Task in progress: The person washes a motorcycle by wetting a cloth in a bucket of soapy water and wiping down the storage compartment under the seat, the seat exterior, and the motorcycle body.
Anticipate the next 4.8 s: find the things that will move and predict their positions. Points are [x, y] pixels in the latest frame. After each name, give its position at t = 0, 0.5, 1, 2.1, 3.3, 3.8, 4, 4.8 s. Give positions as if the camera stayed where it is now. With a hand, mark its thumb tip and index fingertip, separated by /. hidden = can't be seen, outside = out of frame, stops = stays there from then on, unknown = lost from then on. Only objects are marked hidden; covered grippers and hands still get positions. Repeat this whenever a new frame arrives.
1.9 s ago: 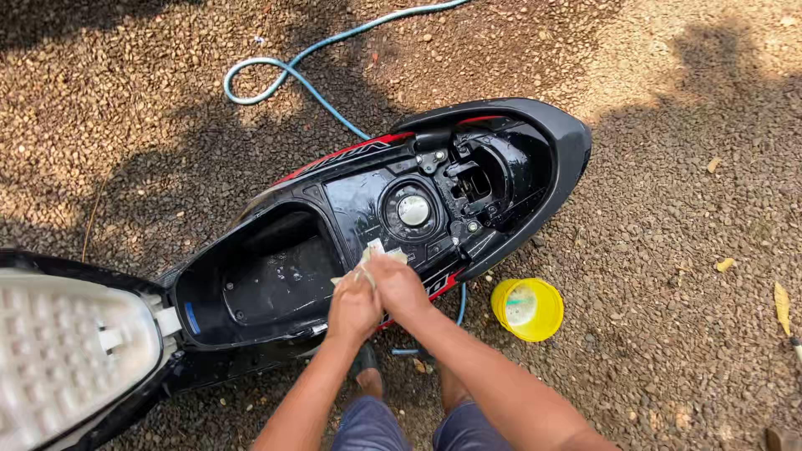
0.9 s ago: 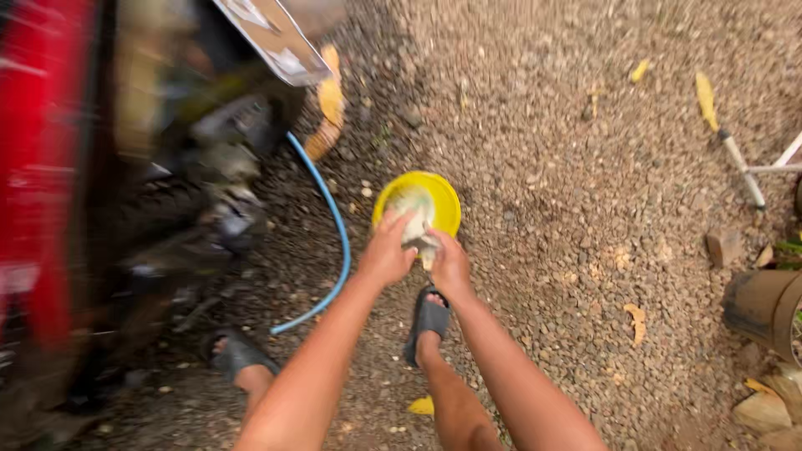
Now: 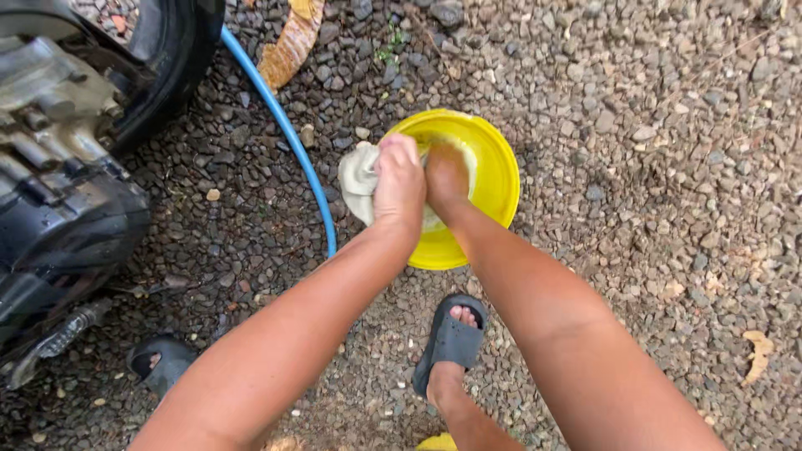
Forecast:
beige cleaning cloth: [363, 183] [406, 135] [369, 223] hidden hidden hidden hidden hidden
left hand: [397, 160]/[387, 140] [396, 146]/[391, 119] [329, 217]/[328, 198] unknown
right hand: [424, 174]/[427, 154] [416, 139]/[418, 121] [408, 243]/[407, 212] unknown

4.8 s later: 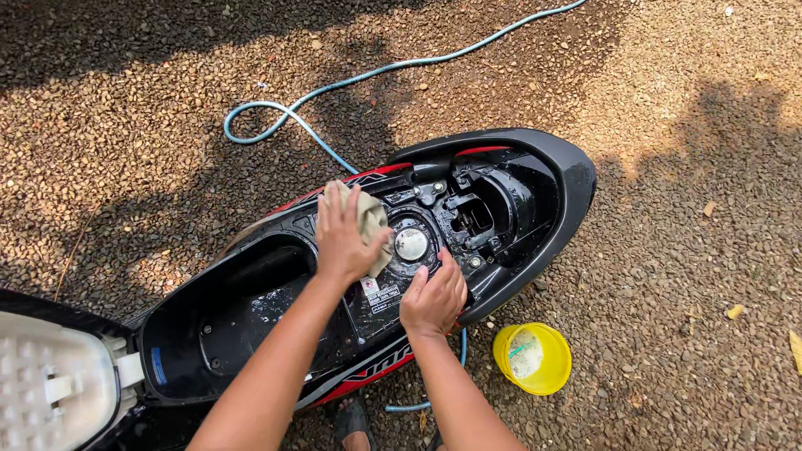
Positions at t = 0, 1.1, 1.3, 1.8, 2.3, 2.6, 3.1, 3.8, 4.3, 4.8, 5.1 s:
beige cleaning cloth: [363, 223] [454, 281] [472, 275] [454, 293] [439, 310] [439, 333] [420, 277] [397, 257] [394, 237] [468, 206] [465, 199]
left hand: [390, 223]/[355, 179] [457, 294]/[461, 262] [461, 290]/[478, 261] [477, 344]/[499, 323] [463, 341]/[488, 322] [417, 374]/[440, 354] [436, 296]/[433, 263] [389, 288]/[394, 267] [414, 262]/[418, 245] [480, 211]/[462, 205] [475, 204]/[461, 205]
right hand: [421, 269]/[444, 251] [519, 265]/[558, 246] [516, 251]/[557, 235] [522, 254]/[565, 232] [520, 290]/[547, 263] [466, 351]/[481, 316] [419, 300]/[434, 260] [438, 253]/[445, 226] [426, 251]/[447, 227] [513, 195]/[521, 170] [513, 187]/[517, 168]

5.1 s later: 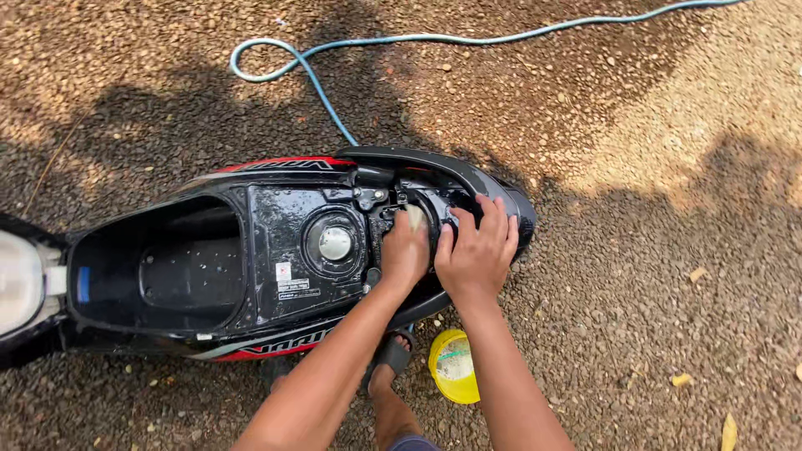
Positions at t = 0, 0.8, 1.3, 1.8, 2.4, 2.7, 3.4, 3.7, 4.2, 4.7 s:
beige cleaning cloth: [414, 218] [404, 185] [412, 194] [419, 192] [417, 236] [437, 207] [385, 210] [372, 184] [332, 176] [204, 172]
left hand: [422, 226]/[409, 222] [404, 199]/[400, 178] [406, 225]/[399, 199] [411, 205]/[415, 191] [393, 288]/[411, 278] [411, 227]/[421, 195] [366, 241]/[370, 239] [345, 214]/[348, 206] [302, 196]/[317, 175] [183, 202]/[189, 201]
right hand: [445, 229]/[456, 210] [404, 206]/[426, 170] [424, 230]/[434, 205] [418, 218]/[420, 207] [398, 302]/[402, 305] [412, 230]/[420, 210] [386, 254]/[390, 254] [357, 203]/[362, 198] [332, 196]/[328, 181] [195, 206]/[200, 202]

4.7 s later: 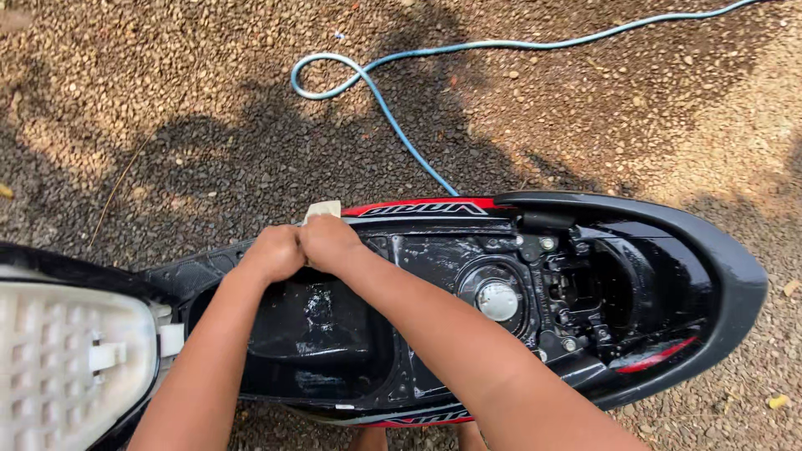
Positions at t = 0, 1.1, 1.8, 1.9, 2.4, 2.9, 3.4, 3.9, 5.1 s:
beige cleaning cloth: [321, 213] [467, 260] outside [350, 447] [278, 352] [384, 285] [205, 330] [209, 300] [201, 312]
left hand: [305, 249]/[306, 245] [440, 304]/[439, 266] outside/[356, 439] outside/[319, 450] [309, 369]/[311, 359] [374, 274]/[385, 278] [213, 339]/[202, 324] [201, 307]/[202, 305] [233, 333]/[226, 320]
right hand: [314, 251]/[316, 245] [454, 292]/[455, 289] outside/[398, 433] [383, 443]/[382, 419] [349, 309]/[337, 283] [373, 259]/[369, 245] [364, 251]/[362, 242] [368, 245]/[369, 237] [356, 249]/[363, 241]

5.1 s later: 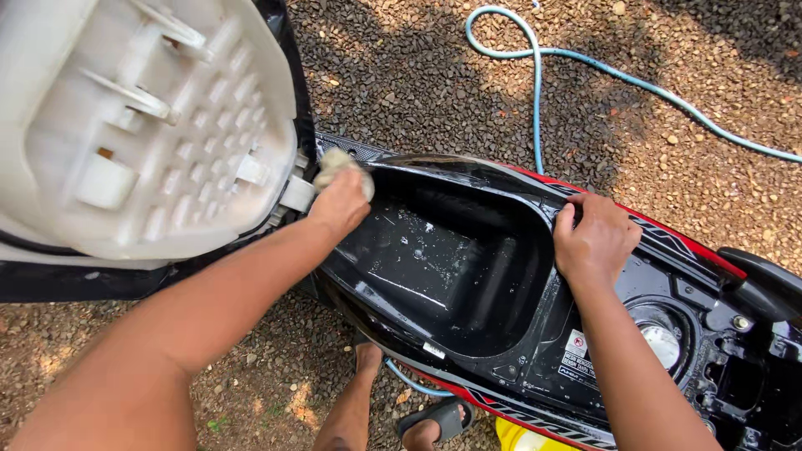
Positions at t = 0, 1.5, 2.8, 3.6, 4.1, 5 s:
beige cleaning cloth: [342, 172] [520, 276] [414, 285] [366, 240] [413, 299] [386, 283]
left hand: [359, 209]/[356, 193] [538, 307]/[501, 275] [416, 308]/[411, 270] [331, 259]/[293, 247] [332, 265]/[292, 254] [321, 252]/[286, 245]
right hand: [566, 208]/[571, 205] [592, 235]/[607, 215] [417, 281]/[416, 272] [379, 240]/[372, 235] [409, 295]/[399, 287] [382, 286]/[379, 284]

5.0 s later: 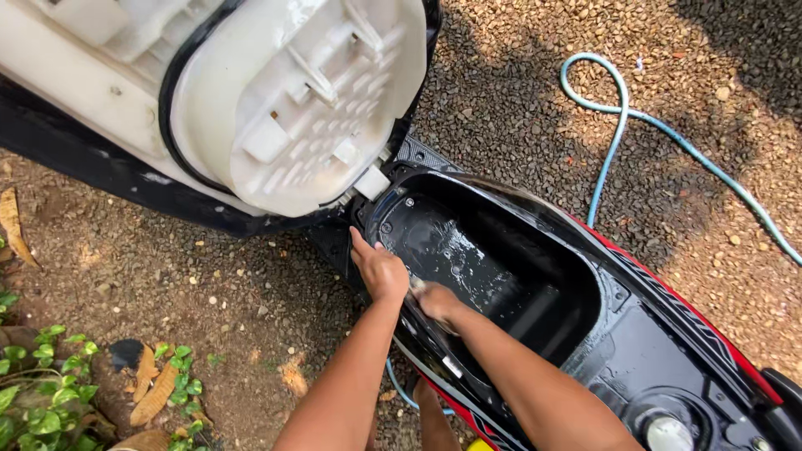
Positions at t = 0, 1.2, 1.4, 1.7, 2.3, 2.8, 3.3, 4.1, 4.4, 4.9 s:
beige cleaning cloth: [420, 291] [458, 332] [465, 341] [567, 299] [468, 254] [440, 286] [523, 398] outside outside outside
left hand: [382, 245]/[352, 227] [392, 252]/[359, 229] [390, 252]/[358, 227] [392, 255]/[360, 228] [388, 249]/[356, 225] [396, 258]/[370, 231] [434, 289]/[412, 252] outside outside outside/[518, 442]
right hand: [416, 292]/[413, 289] [411, 267]/[402, 278] [459, 343]/[462, 352] [548, 303]/[556, 298] [463, 260]/[467, 230] [414, 296]/[408, 289] [517, 406]/[527, 377] outside outside outside

